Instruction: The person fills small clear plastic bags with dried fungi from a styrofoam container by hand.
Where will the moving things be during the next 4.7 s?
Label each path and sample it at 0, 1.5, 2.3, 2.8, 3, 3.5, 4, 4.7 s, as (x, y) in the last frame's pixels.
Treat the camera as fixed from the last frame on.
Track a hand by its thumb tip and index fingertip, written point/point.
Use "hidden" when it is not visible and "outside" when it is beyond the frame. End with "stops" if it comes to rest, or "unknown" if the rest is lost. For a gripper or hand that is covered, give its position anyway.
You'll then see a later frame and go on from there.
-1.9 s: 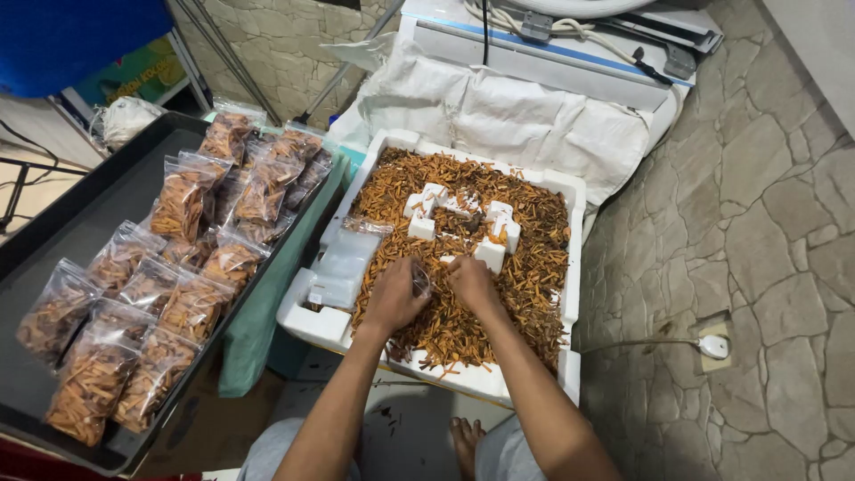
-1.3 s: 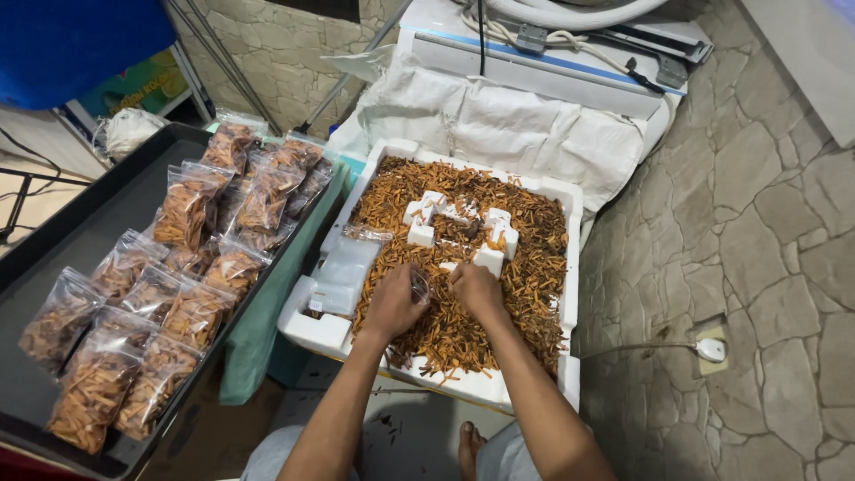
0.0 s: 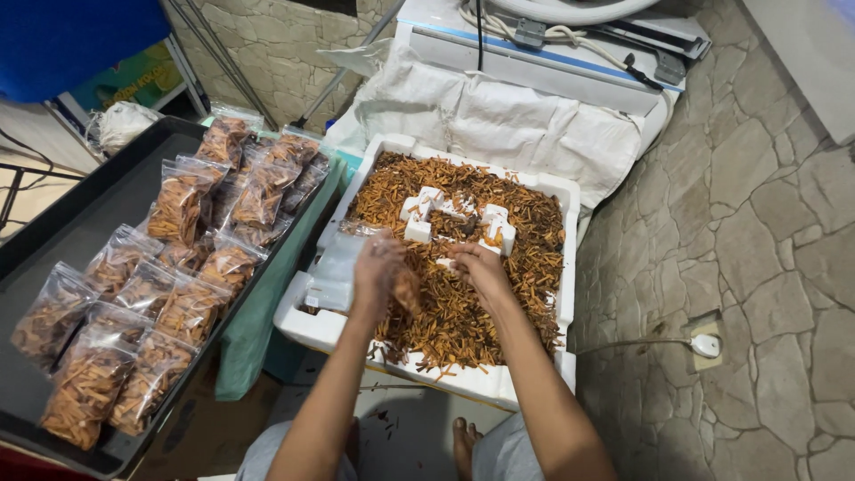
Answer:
small clear zip bag of dried fungi: (402, 282) (421, 266) (417, 274) (404, 276) (402, 280) (414, 287) stops
left hand: (396, 252)/(396, 234) (413, 246)/(420, 254) (423, 281)/(416, 246) (419, 287)/(415, 269) (418, 297)/(401, 269) (429, 305)/(409, 264) stops
right hand: (456, 256)/(454, 248) (437, 260)/(436, 261) (436, 270)/(433, 272) (444, 254)/(436, 250) (460, 271)/(458, 272) (435, 287)/(431, 286) (440, 269)/(440, 267) (461, 280)/(460, 276)

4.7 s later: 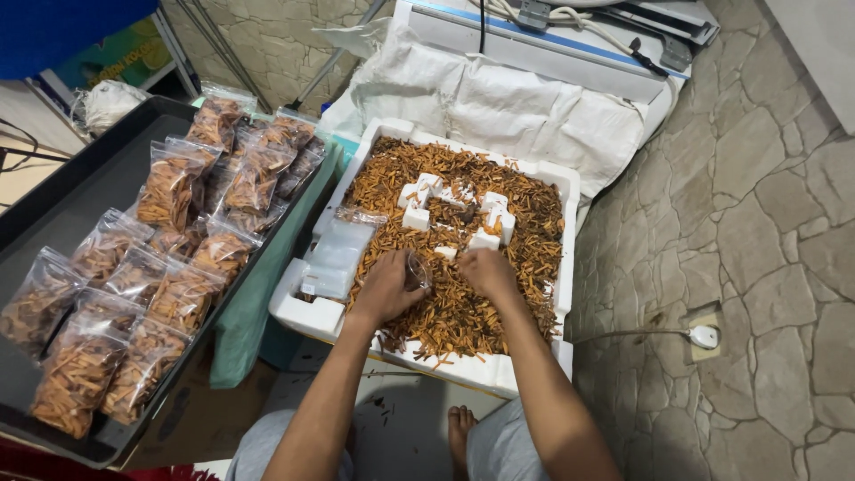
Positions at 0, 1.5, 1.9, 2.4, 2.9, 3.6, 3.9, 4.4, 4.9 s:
small clear zip bag of dried fungi: (415, 277) (365, 248) (361, 253) (369, 251) (389, 259) (407, 273) (400, 267) (380, 272) (403, 247)
left hand: (426, 295)/(411, 256) (379, 244)/(356, 224) (374, 247)/(350, 226) (384, 252)/(363, 228) (407, 271)/(387, 242) (417, 291)/(406, 255) (413, 281)/(400, 251) (352, 245)/(371, 217) (392, 234)/(396, 226)
right hand: (460, 268)/(459, 265) (413, 310)/(414, 282) (450, 270)/(445, 258) (443, 269)/(436, 265) (426, 283)/(430, 285) (418, 263)/(416, 260) (436, 265)/(431, 263) (400, 282)/(397, 282) (407, 268)/(412, 245)

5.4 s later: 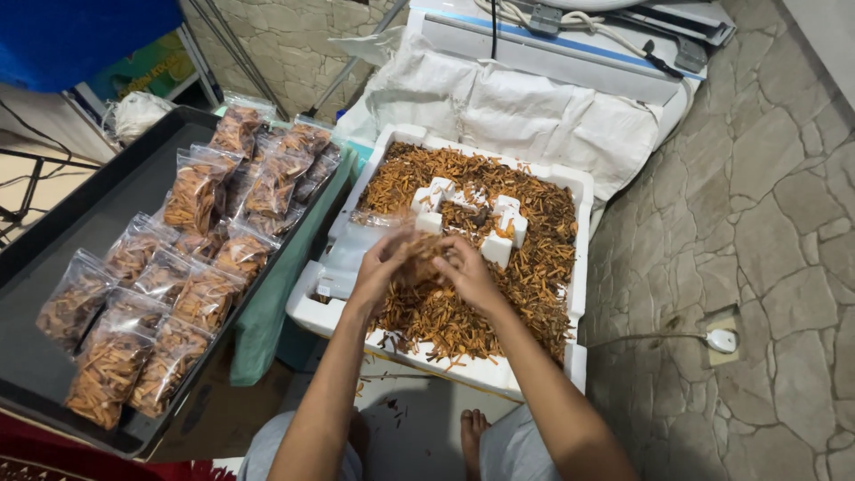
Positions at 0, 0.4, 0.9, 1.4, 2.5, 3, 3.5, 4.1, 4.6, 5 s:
left hand: (415, 240)/(414, 227) (424, 256)/(414, 234) (424, 285)/(409, 251) (425, 287)/(414, 258) (432, 290)/(416, 261) (429, 284)/(412, 256) (420, 280)/(403, 249) (418, 280)/(402, 249) stops
right hand: (436, 260)/(437, 247) (438, 279)/(435, 274) (445, 299)/(449, 290) (446, 294)/(447, 291) (447, 260)/(442, 255) (437, 287)/(432, 281) (434, 294)/(434, 287) (441, 271)/(438, 264) (421, 277)/(420, 266) (432, 275)/(428, 271)

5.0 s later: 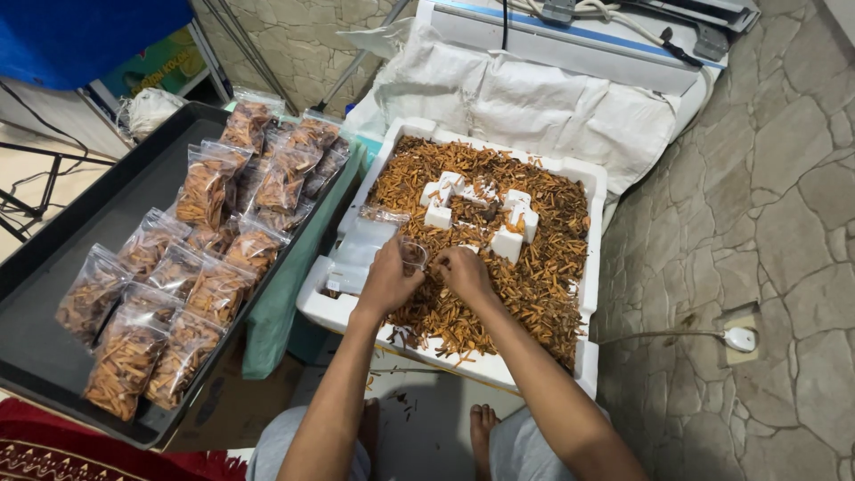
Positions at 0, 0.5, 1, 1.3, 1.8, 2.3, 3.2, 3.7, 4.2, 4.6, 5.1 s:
small clear zip bag of dried fungi: (413, 261) (411, 260) (412, 261) (412, 261) (415, 262) (417, 264) (419, 264) (421, 265) (430, 271) (431, 273) (422, 265)
left hand: (422, 275)/(408, 244) (421, 274)/(405, 241) (421, 276)/(408, 246) (421, 277)/(409, 245) (423, 278)/(410, 245) (425, 277)/(412, 247) (427, 279)/(413, 247) (429, 281)/(415, 249) (438, 287)/(424, 263) (440, 291)/(428, 264) (437, 260)/(423, 227)
right hand: (440, 270)/(437, 267) (432, 270)/(429, 265) (433, 271)/(438, 271) (441, 268)/(440, 265) (448, 275)/(449, 274) (448, 274)/(444, 270) (452, 281)/(449, 283) (448, 277)/(443, 276) (457, 249)/(457, 246) (452, 266)/(445, 258) (458, 251)/(454, 231)

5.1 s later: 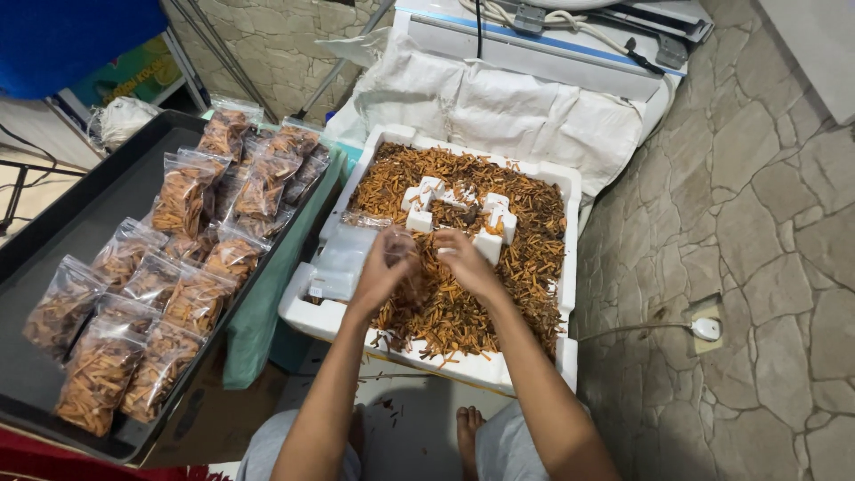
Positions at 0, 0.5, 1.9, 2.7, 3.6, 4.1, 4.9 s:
small clear zip bag of dried fungi: (405, 267) (414, 241) (419, 257) (418, 280) (415, 275) (416, 270) (401, 275)
left hand: (419, 262)/(404, 230) (422, 253)/(409, 232) (418, 237)/(415, 241) (430, 266)/(438, 247) (436, 288)/(412, 256) (431, 284)/(423, 255) (389, 239)/(395, 229)
right hand: (439, 253)/(435, 233) (423, 249)/(431, 236) (433, 247)/(429, 250) (444, 240)/(435, 230) (444, 264)/(445, 261) (452, 258)/(453, 258) (437, 269)/(432, 274)

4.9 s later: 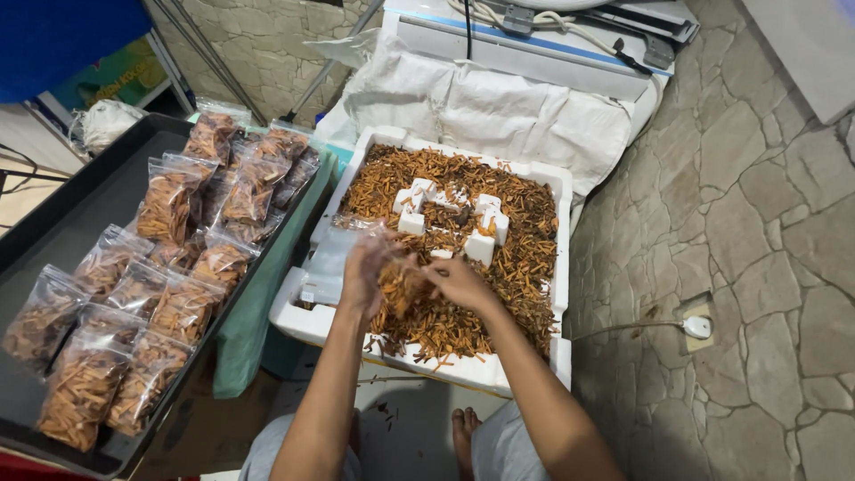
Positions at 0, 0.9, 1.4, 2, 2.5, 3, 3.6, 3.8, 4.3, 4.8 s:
small clear zip bag of dried fungi: (394, 277) (335, 246) (335, 244) (348, 245) (355, 244) (370, 252) (408, 262) (408, 282) (394, 279) (398, 278)
left hand: (382, 241)/(388, 231) (357, 232)/(327, 216) (354, 234)/(324, 217) (367, 232)/(340, 217) (377, 235)/(350, 216) (394, 246)/(369, 225) (425, 272)/(416, 241) (402, 256)/(412, 228) (365, 264)/(389, 223) (381, 267)/(404, 228)
right hand: (431, 271)/(425, 275) (371, 309)/(373, 282) (432, 268)/(422, 265) (431, 285)/(427, 284) (418, 270)/(416, 267) (416, 256)/(413, 255) (438, 237)/(432, 236) (455, 232)/(450, 231) (437, 262)/(431, 253) (396, 289)/(407, 298)

